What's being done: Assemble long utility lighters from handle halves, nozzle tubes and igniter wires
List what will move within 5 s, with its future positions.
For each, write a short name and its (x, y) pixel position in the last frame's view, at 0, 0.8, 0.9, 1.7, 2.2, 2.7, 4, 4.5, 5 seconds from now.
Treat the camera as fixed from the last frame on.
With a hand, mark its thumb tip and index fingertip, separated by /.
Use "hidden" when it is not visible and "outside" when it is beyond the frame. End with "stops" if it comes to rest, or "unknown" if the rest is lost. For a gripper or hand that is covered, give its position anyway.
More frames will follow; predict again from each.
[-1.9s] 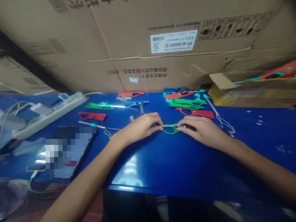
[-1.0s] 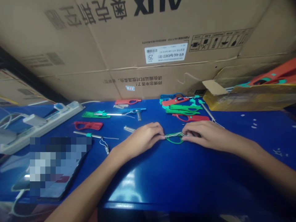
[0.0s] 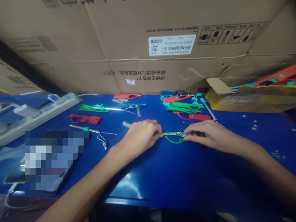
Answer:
metal nozzle tube with white igniter wires: (165, 134) (165, 132) (164, 133) (165, 125) (166, 125) (168, 127) (165, 137) stops
left hand: (160, 135)/(160, 136) (162, 133)/(163, 133) (162, 133)/(163, 133) (164, 128)/(168, 126) (166, 125)/(170, 123) (168, 127)/(174, 126) (163, 139)/(167, 138) (164, 140)/(168, 137) (165, 142)/(166, 140)
right hand: (185, 138)/(184, 139) (183, 135)/(181, 133) (183, 135)/(182, 134) (184, 132)/(183, 131) (186, 130)/(185, 128) (191, 128)/(191, 127) (181, 140)/(180, 142) stops

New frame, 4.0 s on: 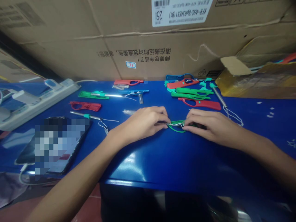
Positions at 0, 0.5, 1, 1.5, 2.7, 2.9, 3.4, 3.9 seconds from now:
left hand: (167, 127)/(171, 126) (167, 128)/(172, 125) (169, 129)/(169, 127) (169, 130)/(166, 125) (164, 124)/(163, 124) stops
right hand: (186, 128)/(185, 129) (186, 127)/(185, 128) (186, 127)/(186, 128) (185, 127)/(185, 128) (192, 129)/(191, 126) (193, 128)/(189, 129) (185, 125)/(184, 126) (190, 125)/(188, 126)

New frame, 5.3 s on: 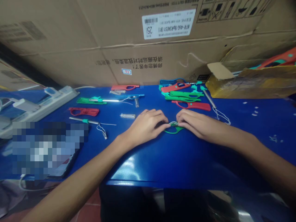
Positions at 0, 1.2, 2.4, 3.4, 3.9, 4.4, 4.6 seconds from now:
left hand: (170, 125)/(168, 125) (170, 126)/(168, 126) (170, 129)/(170, 123) (167, 129)/(163, 126) (167, 125)/(162, 125) (164, 125)/(162, 127) (163, 130)/(163, 130)
right hand: (178, 125)/(181, 128) (178, 128)/(177, 127) (180, 121)/(176, 121) (181, 122)/(176, 123) (181, 122)/(175, 124) (179, 121)/(175, 122) (179, 122)/(175, 120)

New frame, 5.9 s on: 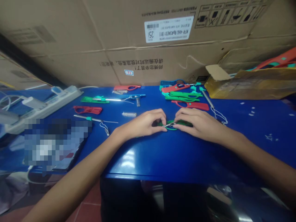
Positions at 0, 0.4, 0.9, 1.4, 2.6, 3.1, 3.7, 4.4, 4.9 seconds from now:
metal nozzle tube with white igniter wires: (165, 126) (166, 124) (167, 120) (164, 120) (163, 122) (162, 123) (165, 123) (166, 122) (165, 117)
left hand: (168, 131)/(166, 127) (164, 125)/(164, 126) (167, 121)/(165, 122) (166, 121)/(164, 122) (164, 119)/(163, 121) (162, 127)/(160, 124) (163, 125)/(163, 124) (165, 123)/(165, 125) (163, 117)/(163, 118)
right hand: (175, 126)/(176, 125) (174, 126)/(174, 125) (174, 122)/(173, 123) (174, 121)/(171, 121) (177, 123)/(174, 123) (182, 119)/(179, 119) (183, 124)/(184, 126) (184, 125)/(189, 127) (183, 120)/(185, 122)

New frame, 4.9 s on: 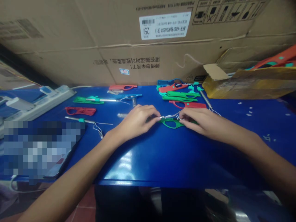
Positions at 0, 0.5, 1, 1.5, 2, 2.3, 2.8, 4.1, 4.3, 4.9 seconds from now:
left hand: (160, 119)/(160, 119) (159, 119)/(160, 119) (159, 119)/(160, 120) (158, 120)/(158, 120) (159, 122)/(166, 120) (158, 123)/(165, 121) (159, 123)/(166, 122) (158, 122)/(163, 120) (157, 121)/(161, 119) (167, 125)/(167, 124)
right hand: (181, 121)/(183, 123) (181, 122)/(182, 123) (182, 121)/(181, 123) (180, 122)/(179, 123) (181, 122)/(181, 123) (180, 123)/(181, 125) (180, 123)/(182, 125) (187, 132)/(179, 131) (183, 130)/(176, 129) (181, 128)/(180, 129)

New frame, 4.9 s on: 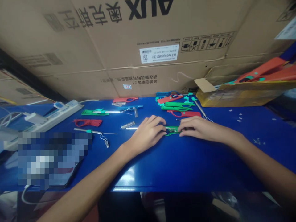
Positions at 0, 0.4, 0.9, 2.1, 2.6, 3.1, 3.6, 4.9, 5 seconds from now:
metal nozzle tube with white igniter wires: (166, 129) (164, 129) (163, 129) (150, 129) stops
small teal plastic trigger: hidden hidden hidden (161, 109) (165, 136) (170, 158) (169, 153) (167, 129) (166, 131)
left hand: (166, 133)/(166, 132) (165, 131)/(165, 133) (167, 133)/(166, 133) (158, 114)/(160, 111) (164, 126)/(168, 121) (173, 164)/(175, 155) (174, 161)/(174, 154) (161, 128)/(165, 127) (161, 128)/(163, 128)
right hand: (179, 135)/(179, 136) (175, 135)/(175, 137) (175, 131)/(174, 133) (176, 122)/(171, 108) (173, 124)/(169, 124) (176, 122)/(172, 122) (177, 121)/(172, 121) (172, 132)/(168, 131) (174, 133)/(169, 129)

